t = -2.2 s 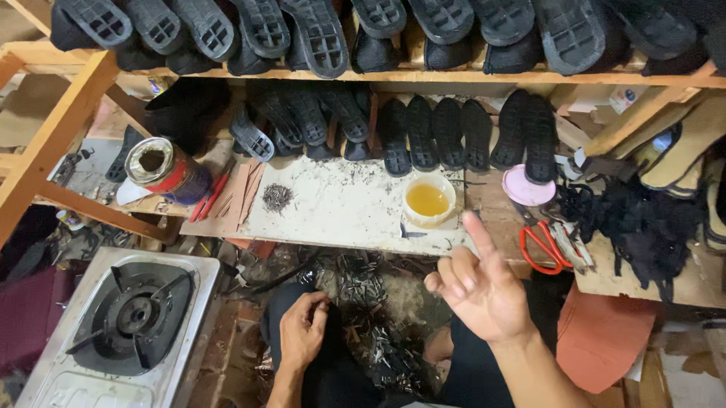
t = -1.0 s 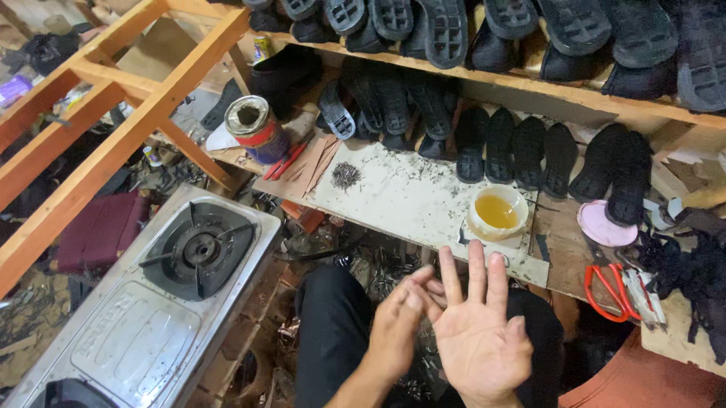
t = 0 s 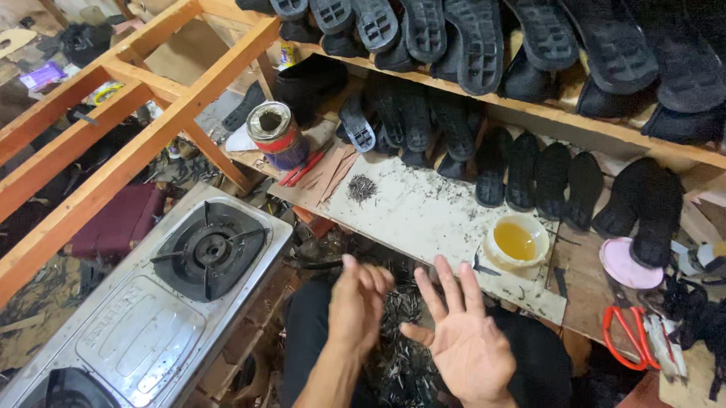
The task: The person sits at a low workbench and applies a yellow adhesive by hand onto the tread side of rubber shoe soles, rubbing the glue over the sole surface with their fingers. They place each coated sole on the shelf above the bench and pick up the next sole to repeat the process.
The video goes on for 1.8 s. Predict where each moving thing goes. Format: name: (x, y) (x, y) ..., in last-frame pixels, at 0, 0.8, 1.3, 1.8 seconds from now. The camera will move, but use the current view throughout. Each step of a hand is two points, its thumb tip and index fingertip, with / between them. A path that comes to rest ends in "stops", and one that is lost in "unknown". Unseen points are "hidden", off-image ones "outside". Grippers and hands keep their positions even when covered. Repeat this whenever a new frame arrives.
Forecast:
left hand: (349, 257)/(374, 281) (403, 292)/(425, 291) (416, 297)/(428, 299) (402, 282)/(428, 295)
right hand: (490, 321)/(463, 263) (433, 365)/(453, 289) (422, 372)/(449, 296) (492, 338)/(479, 279)

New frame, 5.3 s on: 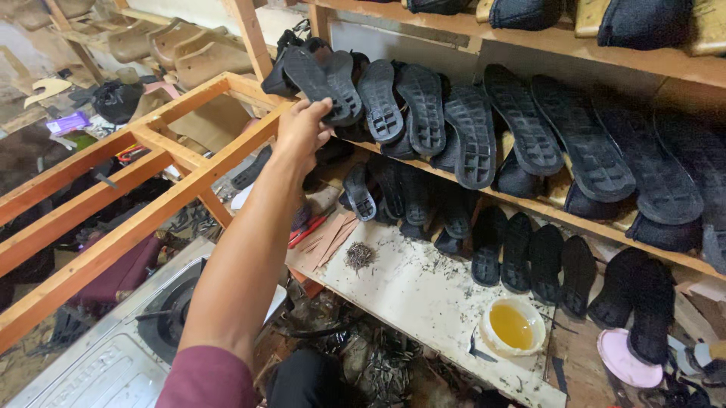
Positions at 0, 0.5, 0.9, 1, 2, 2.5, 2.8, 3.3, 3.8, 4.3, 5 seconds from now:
black rubber shoe sole: (309, 77) (337, 87) (340, 97) (336, 121) (401, 304) (370, 370) (357, 374) (409, 394) (414, 395) (418, 383) (412, 393)
black rubber shoe sole: (343, 86) (352, 77) (326, 117) (363, 128) (395, 243) (411, 302) stops
black rubber shoe sole: (381, 100) (381, 100) (383, 101) (388, 126) (431, 293) stops
left hand: (332, 97)/(330, 94) (357, 89)/(338, 81) (374, 111)/(352, 99) (364, 140)/(345, 121) (397, 313)/(392, 323) (369, 369)/(376, 362) (356, 381)/(364, 368) (408, 387)/(424, 364) (411, 383)/(424, 358) (414, 391)/(424, 365) outside/(419, 369)

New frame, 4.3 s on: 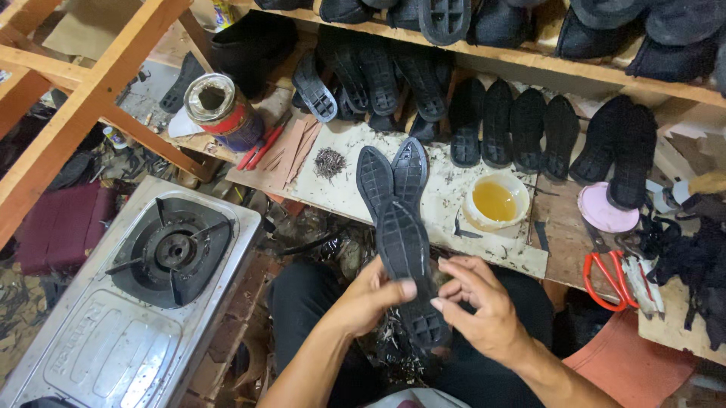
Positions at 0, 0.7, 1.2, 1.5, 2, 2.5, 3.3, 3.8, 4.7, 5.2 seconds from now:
black rubber shoe sole: (410, 272) (405, 282) (391, 255) (383, 242) (442, 324) (415, 294) (426, 299) (421, 269) (405, 278) (391, 254)
left hand: (406, 279)/(413, 255) (402, 298)/(408, 260) (394, 271)/(394, 236) (401, 264)/(385, 225) (388, 312)/(421, 293) (408, 308)/(410, 271) (413, 314)/(423, 256) (413, 306)/(416, 256) (405, 294)/(406, 240) (397, 279)/(387, 225)
right hand: (436, 306)/(436, 267) (446, 294)/(427, 284) (445, 293)/(427, 287) (436, 302)/(427, 284) (465, 279)/(447, 226) (475, 231)/(491, 200) (461, 273)/(443, 253) (447, 304)/(439, 269) (449, 295)/(429, 293) (449, 301)/(426, 297)

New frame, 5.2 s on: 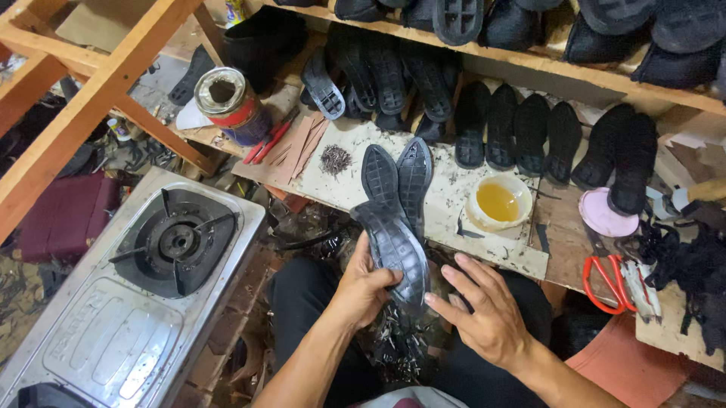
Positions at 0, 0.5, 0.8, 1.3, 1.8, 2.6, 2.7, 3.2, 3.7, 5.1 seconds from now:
black rubber shoe sole: (394, 252) (389, 254) (393, 255) (388, 249) (421, 294) (359, 311) (320, 288) outside outside outside
black rubber shoe sole: (381, 181) (381, 181) (381, 181) (381, 181) (381, 181) (381, 181) (381, 181) (381, 181) (381, 181) (377, 252)
left hand: (399, 277)/(391, 223) (399, 269)/(381, 225) (403, 275)/(386, 224) (408, 277)/(381, 226) (329, 278)/(367, 263) (304, 329)/(323, 293) (275, 304)/(289, 264) outside outside (359, 257)/(363, 248)
right hand: (450, 299)/(427, 295) (447, 299)/(421, 297) (447, 306)/(420, 309) (457, 299)/(452, 258) (476, 307)/(465, 244) (487, 301)/(485, 254) (478, 311)/(478, 267) (459, 319)/(458, 286) (456, 312)/(443, 295) (494, 254)/(496, 235)

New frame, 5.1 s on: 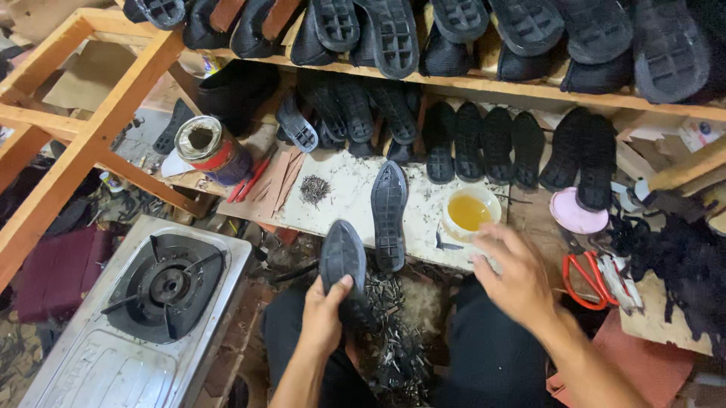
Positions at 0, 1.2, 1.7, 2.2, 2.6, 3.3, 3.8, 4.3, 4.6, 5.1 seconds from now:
black rubber shoe sole: (346, 274) (388, 302) (376, 281) (374, 298) (379, 294) (390, 290) (363, 265) (398, 337) (408, 316) (386, 304)
left hand: (347, 280)/(351, 272) (391, 309)/(397, 277) (370, 271)/(381, 254) (379, 312)/(384, 283) (384, 316)/(386, 273) (393, 301)/(399, 260) (385, 282)/(371, 252) (357, 318)/(400, 308) (414, 332)/(421, 294) (393, 315)/(396, 281)
right hand: (476, 263)/(476, 244) (441, 317)/(414, 309) (418, 336)/(415, 298) (473, 251)/(479, 227) (467, 244)/(473, 237) (438, 311)/(413, 299) (426, 316)/(421, 289) (457, 289)/(443, 233) (427, 258)/(425, 230) (466, 243)/(474, 247)

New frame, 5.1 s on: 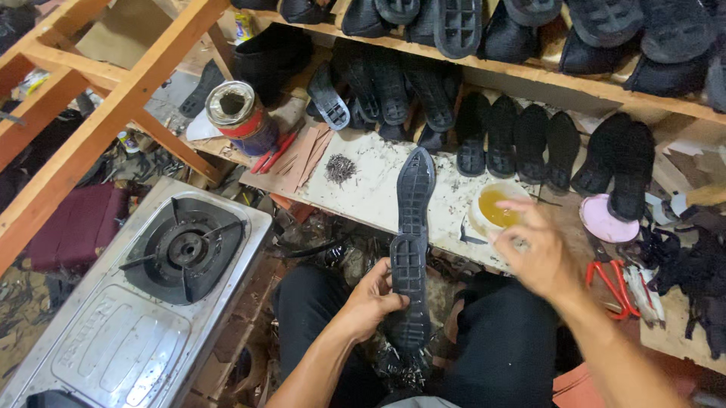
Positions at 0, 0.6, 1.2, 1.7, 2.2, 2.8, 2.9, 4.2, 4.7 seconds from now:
black rubber shoe sole: (410, 290) (425, 310) (419, 287) (403, 292) (400, 272) (398, 260) (396, 260) (434, 238) outside
left hand: (407, 302)/(413, 270) (417, 321)/(433, 278) (416, 315)/(421, 265) (400, 301)/(410, 260) (406, 303)/(406, 253) (408, 277)/(396, 238) (408, 278)/(396, 239) (312, 269)/(301, 243) (316, 276)/(315, 264)
right hand: (489, 240)/(496, 244) (470, 274)/(444, 253) (449, 300)/(444, 267) (449, 313)/(423, 301) (450, 297)/(428, 295) (445, 310)/(422, 305) (446, 311)/(421, 306) (448, 270)/(406, 187) outside

